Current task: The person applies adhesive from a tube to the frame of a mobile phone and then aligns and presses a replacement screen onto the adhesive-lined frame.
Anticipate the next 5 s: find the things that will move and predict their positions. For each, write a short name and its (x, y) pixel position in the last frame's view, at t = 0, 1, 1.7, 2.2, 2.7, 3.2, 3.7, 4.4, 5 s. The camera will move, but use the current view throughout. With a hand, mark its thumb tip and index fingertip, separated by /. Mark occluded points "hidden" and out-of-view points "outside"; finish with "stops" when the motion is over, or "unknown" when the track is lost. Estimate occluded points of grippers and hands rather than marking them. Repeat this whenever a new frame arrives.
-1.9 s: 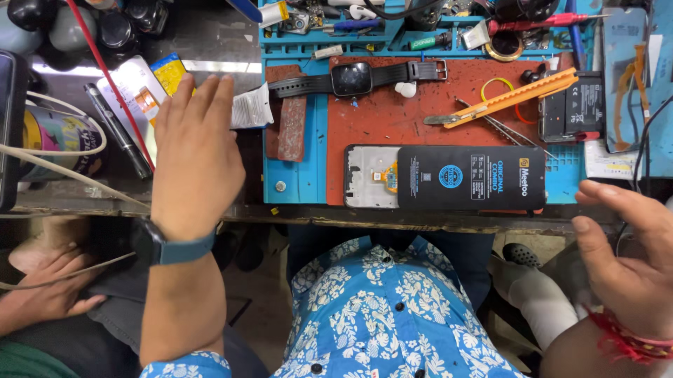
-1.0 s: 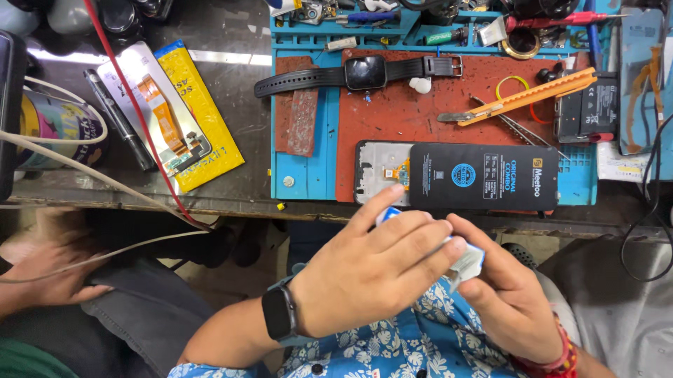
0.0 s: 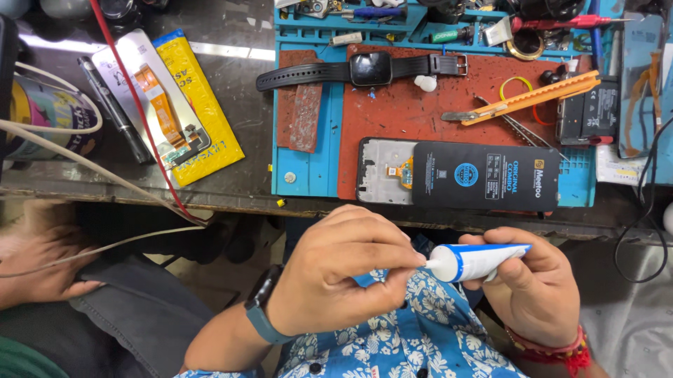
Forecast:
blue and white adhesive tube: (475, 260) (470, 266) (453, 258) (461, 265) (468, 266) (515, 268) (419, 189) (406, 185) (405, 185)
left hand: (407, 277)/(416, 260) (401, 241)/(401, 236) (422, 279)/(429, 240) (438, 290)/(443, 261) (443, 297)/(445, 262) (384, 250)/(335, 183) (365, 208)/(303, 148) (365, 208)/(300, 148) (363, 207)/(295, 149)
right hand: (514, 263)/(493, 233) (499, 292)/(494, 256) (484, 259)/(461, 242) (487, 260)/(466, 245) (490, 262)/(475, 245) (537, 271)/(538, 238) (455, 183)/(440, 168) (436, 175)/(428, 167) (433, 176)/(426, 168)

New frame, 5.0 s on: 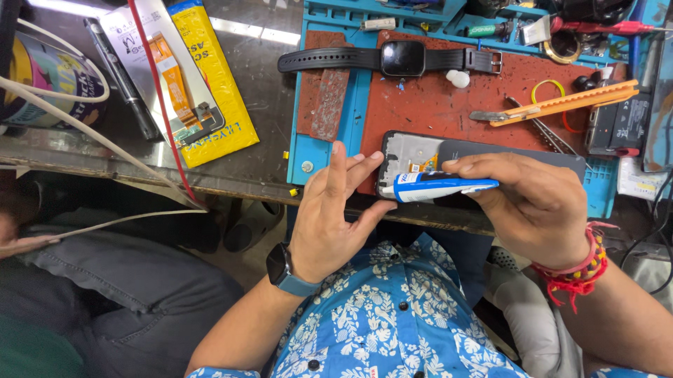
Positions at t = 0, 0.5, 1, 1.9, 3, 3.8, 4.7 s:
blue and white adhesive tube: (440, 187) (438, 188) (436, 183) (437, 169) (433, 144) (437, 146) (439, 131)
left hand: (389, 206)/(335, 141) (390, 207)/(334, 141) (389, 207)/(328, 141) (390, 207)/(326, 139) (386, 207)/(310, 139) stops
right hand: (470, 180)/(465, 172) (471, 183)/(463, 173) (466, 178)/(463, 165) (469, 162)/(464, 150) (474, 135)/(466, 124) (475, 138)/(466, 126) (467, 123)/(464, 106)

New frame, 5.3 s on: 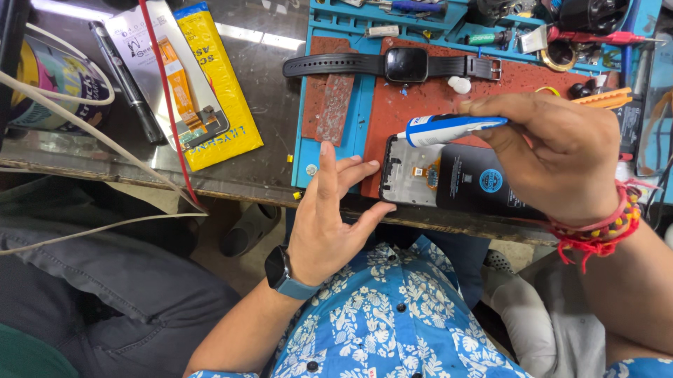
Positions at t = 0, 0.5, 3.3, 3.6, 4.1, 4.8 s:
blue and white adhesive tube: (451, 129) (463, 135) hidden (622, 216) (486, 188) (490, 188)
black Meetoo replacement screen: (498, 183) (498, 183) (618, 221) (548, 206) (467, 184) (463, 184)
left hand: (390, 209)/(325, 142) (389, 208)/(326, 143) (575, 285)/outside (506, 285)/(570, 128) (462, 262)/(466, 96) (460, 262)/(462, 93)
right hand: (480, 121)/(480, 109) (494, 131)/(493, 115) outside (648, 228)/(643, 214) (479, 193)/(486, 167) (478, 196)/(478, 172)

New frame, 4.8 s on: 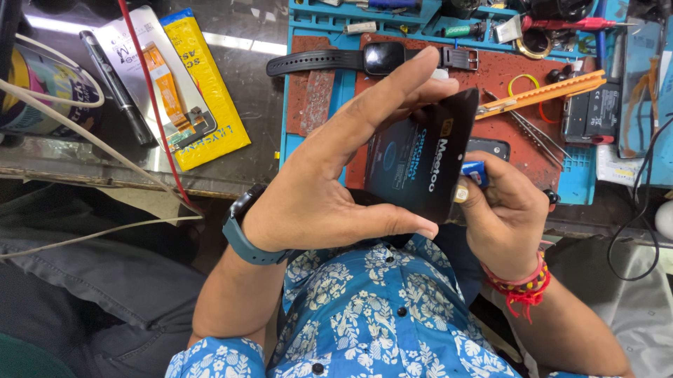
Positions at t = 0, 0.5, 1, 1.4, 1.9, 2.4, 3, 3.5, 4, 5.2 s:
blue and white adhesive tube: (471, 172) (469, 174) (470, 180) (473, 183) (479, 187) (492, 189) (512, 192) (530, 195) (547, 198) (575, 203)
left hand: (431, 238)/(414, 71) (433, 237)/(412, 68) (432, 237)/(408, 67) (432, 237)/(408, 65) (432, 239)/(409, 62) (428, 235)/(404, 61) (428, 239)/(403, 61) (430, 233)/(400, 59) (430, 231)/(398, 57) (432, 229)/(409, 48)
right hand: (459, 181)/(459, 158) (465, 182)/(467, 159) (475, 183)/(477, 162) (486, 185)/(489, 163) (501, 185)/(505, 164) (516, 190)/(522, 166) (536, 191)/(543, 175) (554, 198)/(561, 176) (571, 199)/(580, 180) (599, 203)/(607, 182)

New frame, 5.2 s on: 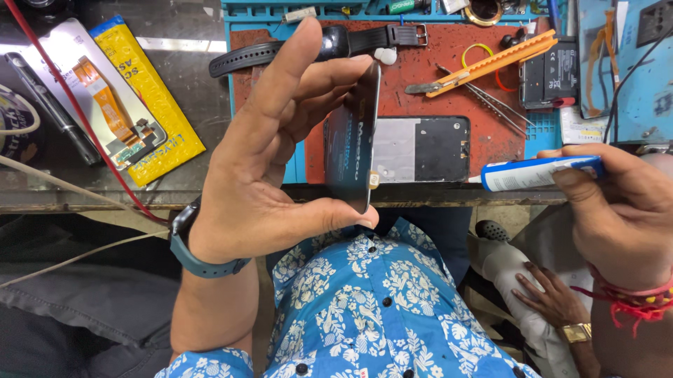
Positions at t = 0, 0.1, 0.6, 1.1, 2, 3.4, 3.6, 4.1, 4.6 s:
blue and white adhesive tube: (537, 173) (540, 173) (545, 166) (546, 158) (438, 119) (447, 120) (454, 119) (475, 118) (496, 120)
black Meetoo replacement screen: (352, 143) (350, 144) (349, 144) (348, 145) (333, 141) (333, 144) (335, 144) (338, 143) (341, 143)
left hand: (372, 224)/(306, 32) (371, 226)/(304, 34) (369, 226)/(299, 44) (370, 227)/(300, 47) (360, 225)/(267, 46) (361, 230)/(266, 45) (362, 228)/(268, 44) (365, 226)/(275, 35) (367, 229)/(281, 36)
right hand: (561, 170)/(567, 147) (566, 170)/(572, 149) (569, 159)/(568, 148) (570, 152)/(577, 133) (459, 120)/(469, 99) (467, 118)/(477, 101) (477, 118)/(486, 102) (497, 112)/(507, 98) (516, 113)/(527, 104)

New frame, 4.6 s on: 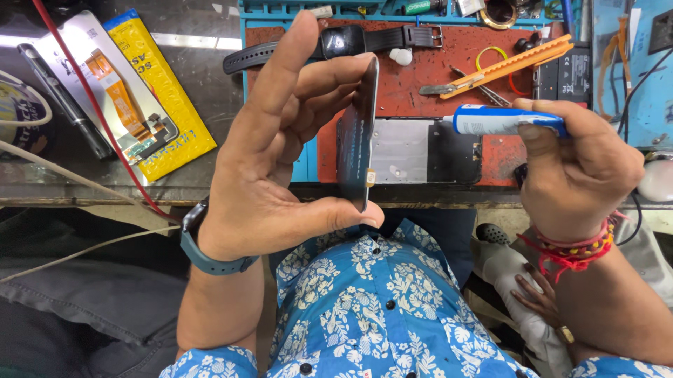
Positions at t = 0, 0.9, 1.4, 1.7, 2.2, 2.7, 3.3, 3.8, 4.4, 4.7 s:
blue and white adhesive tube: (505, 122) (542, 122) (552, 129) (552, 131) (562, 129) (555, 143) (564, 130) (550, 125) (566, 121) (487, 125)
black Meetoo replacement screen: (357, 138) (356, 137) (356, 136) (358, 136) (359, 133) (357, 134) (358, 134) (359, 134) (348, 126) (341, 130)
left hand: (379, 225)/(304, 30) (376, 221)/(302, 30) (373, 217)/(299, 27) (376, 219)/(301, 26) (377, 216)/(306, 17) (376, 217)/(301, 24) (374, 215)/(306, 26) (375, 216)/(306, 25) (369, 211)/(272, 14) (366, 215)/(262, 16)
right hand: (525, 115)/(537, 106) (566, 121)/(575, 112) (577, 126)/(585, 119) (574, 128)/(584, 120) (585, 129)/(597, 123) (581, 147)/(593, 131) (586, 133)/(606, 119) (576, 126)/(592, 114) (597, 128)/(604, 117) (513, 126)/(526, 108)

